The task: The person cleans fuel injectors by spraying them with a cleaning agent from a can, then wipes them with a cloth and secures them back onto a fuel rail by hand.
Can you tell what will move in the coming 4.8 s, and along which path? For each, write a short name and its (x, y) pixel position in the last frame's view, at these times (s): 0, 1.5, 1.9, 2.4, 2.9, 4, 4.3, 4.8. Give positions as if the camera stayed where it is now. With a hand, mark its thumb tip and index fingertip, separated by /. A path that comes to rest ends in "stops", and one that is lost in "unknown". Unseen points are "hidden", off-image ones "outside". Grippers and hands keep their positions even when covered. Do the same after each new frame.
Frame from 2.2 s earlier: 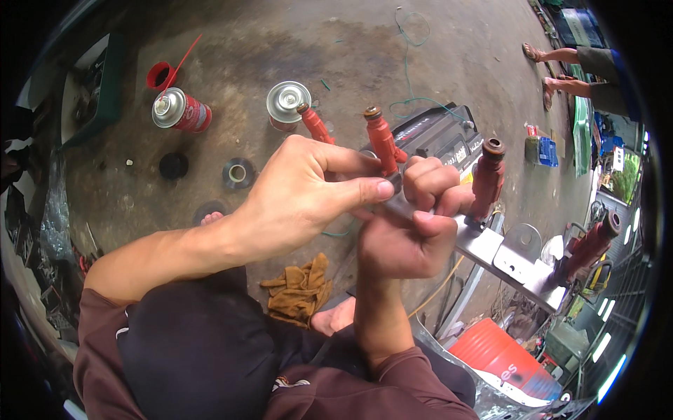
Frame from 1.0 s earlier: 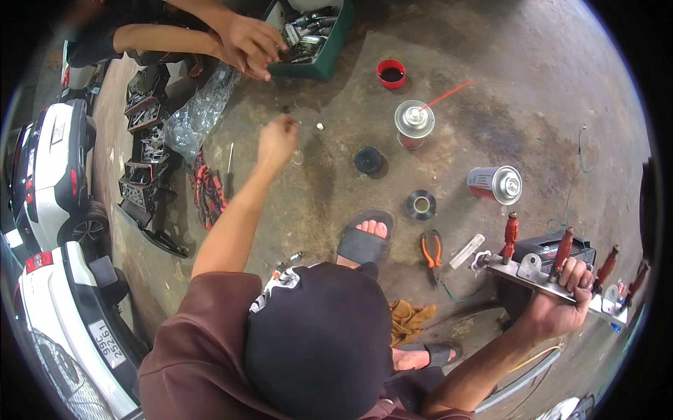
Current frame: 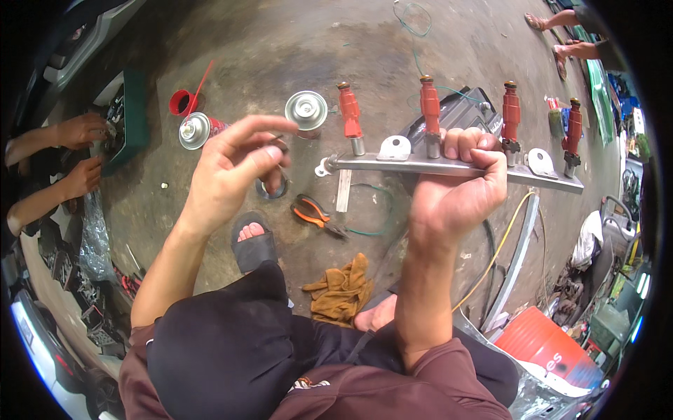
metal fuel rail with red injectors: (468, 170) (488, 191) (481, 196) (465, 197) (466, 202) (469, 176) (453, 177) (436, 190)
red fuel injector: (350, 111) (381, 123) (360, 118) (343, 113) (344, 111) (360, 125) (335, 181) (337, 230)
small dark metal retaining clip: (279, 144) (351, 157) (364, 149) (354, 140) hidden (346, 153) (354, 205) hidden
left hand: (279, 151)/(294, 138) (349, 168)/(352, 147) (363, 160)/(365, 143) (355, 148)/(358, 133) (356, 147)/(355, 126) (341, 167)/(340, 144) (331, 201)/(328, 169) (328, 244)/(315, 231)
right hand: (477, 149)/(483, 151) (507, 174)/(507, 180) (499, 187)/(501, 190) (479, 197)/(487, 185) (483, 196)/(490, 186) (490, 171)/(488, 167) (467, 149)/(469, 154) (440, 158)/(450, 172)

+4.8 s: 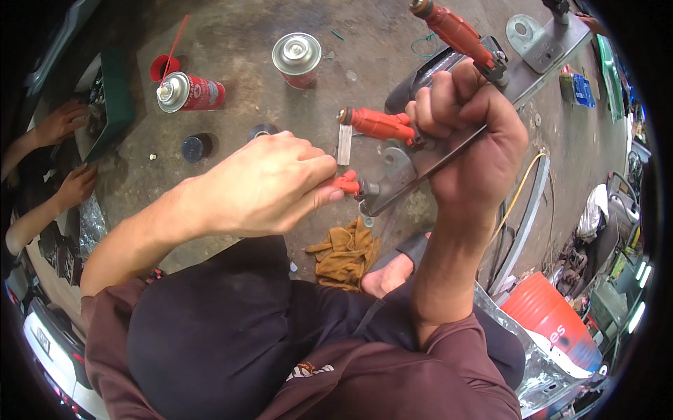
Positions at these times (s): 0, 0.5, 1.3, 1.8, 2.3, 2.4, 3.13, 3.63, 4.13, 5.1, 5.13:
metal fuel rail with red injectors: (457, 136) (445, 149) (446, 143) (425, 145) (448, 131) (441, 129) (495, 125) (521, 83) (540, 112) (467, 155) (466, 155)
red fuel injector: (339, 185) (337, 191) (341, 186) (335, 177) (349, 179) (346, 177) (406, 159) (486, 150) (403, 186) (373, 176) (373, 178)
small dark metal retaining clip: hidden hidden hidden hidden hidden hidden (445, 171) (495, 167) (429, 197) hidden hidden
left hand: (328, 201)/(312, 187) (331, 204)/(318, 195) (350, 204)/(329, 188) (339, 194)/(325, 177) (340, 191)/(312, 187) (342, 187)/(313, 189) (425, 141)/(360, 172) (454, 173)/(441, 131) (374, 199)/(389, 177) (374, 198)/(364, 175) (373, 198)/(366, 176)
right hand: (461, 98)/(473, 116) (451, 105)/(456, 139) (440, 103)/(451, 130) (425, 123)/(414, 103) (446, 100)/(461, 120) (439, 99)/(455, 118) (497, 50)/(486, 58) (515, 39)/(510, 52) (552, 51)/(529, 62) (428, 130)/(448, 101) (412, 133)/(433, 99)

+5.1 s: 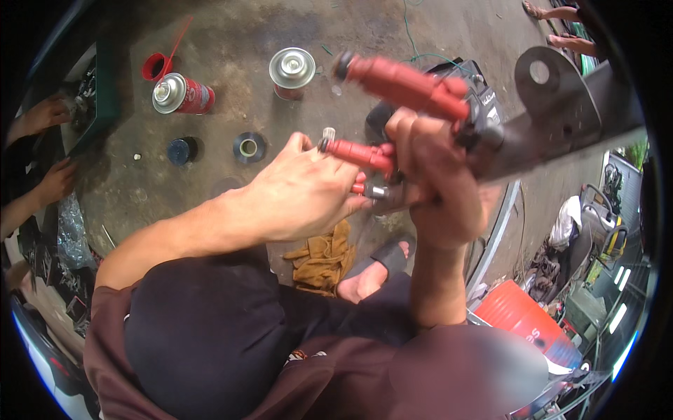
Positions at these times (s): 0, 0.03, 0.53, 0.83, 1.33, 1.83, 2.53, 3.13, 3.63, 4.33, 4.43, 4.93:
metal fuel rail with red injectors: (447, 173) (447, 173) (479, 169) (475, 176) (447, 140) (421, 49) (505, 93) (495, 159) (514, 176) (522, 185) (517, 188) (512, 172)
red fuel injector: (357, 187) (357, 189) (361, 199) (356, 202) (349, 207) (349, 169) (442, 228) (431, 275) (430, 272) (430, 250) (421, 250) (438, 255)
small dark metal retaining clip: hidden hidden hidden hidden hidden hidden hidden (456, 272) hidden hidden hidden (455, 257)
left hand: (358, 207)/(350, 186) (356, 207)/(351, 186) (355, 211)/(352, 198) (361, 189)/(353, 203) (379, 188)/(366, 203) (375, 152)/(363, 170) (447, 250)/(395, 260) (433, 290)/(399, 294) (437, 288)/(405, 286) (429, 267)/(410, 255) (421, 264)/(396, 255) (449, 274)/(414, 263)
right hand: (416, 151)/(435, 128) (402, 153)/(423, 125) (502, 132)/(456, 117) (498, 155)/(466, 152) (462, 114)/(441, 126) (409, 70)/(382, 89) (510, 114)/(461, 152) (491, 184)/(451, 210) (500, 195)/(466, 210) (507, 205)/(468, 203) (505, 204)/(466, 206) (509, 179)/(472, 208)

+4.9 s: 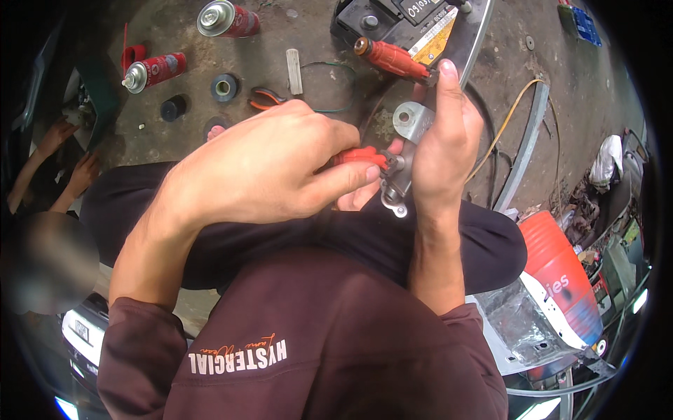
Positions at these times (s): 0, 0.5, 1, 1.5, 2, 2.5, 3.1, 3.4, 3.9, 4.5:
metal fuel rail with red injectors: (461, 50) (492, 59) (488, 64) (451, 46) (470, 71) (477, 49) (418, 25) (403, 26) (444, 28) (469, 31)
red fuel injector: (355, 159) (357, 164) (378, 197) (373, 194) (378, 230) (369, 201) (385, 178) (415, 159) (393, 165) (378, 168)
small dark metal retaining clip: (387, 162) (393, 164) hidden hidden hidden hidden hidden hidden hidden (401, 166)
left hand: (366, 182)/(331, 169) (353, 187)/(329, 163) (366, 201)/(346, 196) (365, 202)/(335, 195) (371, 238)/(356, 218) (363, 208)/(341, 198) (369, 186)/(391, 155) (379, 185)/(392, 153) (374, 184)/(401, 151) (354, 195)/(377, 152)
right hand: (455, 59)/(412, 101) (504, 90)/(430, 89) (498, 102)/(425, 98) (450, 83)/(392, 94) (473, 115)/(400, 112) (470, 86)/(405, 93) (430, 57)/(389, 59) (428, 53)/(389, 51) (444, 57)/(409, 59) (462, 50)/(415, 87)

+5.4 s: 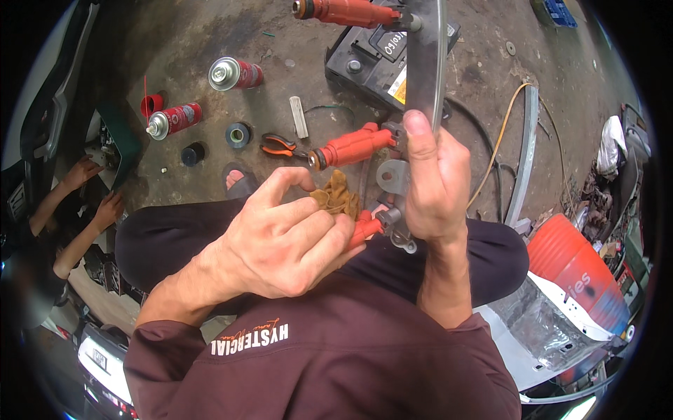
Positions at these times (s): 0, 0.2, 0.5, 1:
metal fuel rail with red injectors: (425, 73) (435, 80) (445, 90) (474, 88)
red fuel injector: (362, 231) (365, 232) (368, 237) (364, 205)
small dark metal retaining clip: (383, 220) (384, 222) (392, 228) (392, 202)
left hand: (351, 237)/(344, 218) (354, 237)/(344, 224) (352, 236)/(344, 221) (359, 225)/(368, 181)
right hand: (416, 108)/(393, 146) (424, 116)/(399, 146) (424, 122)/(400, 147) (437, 128)/(407, 145)

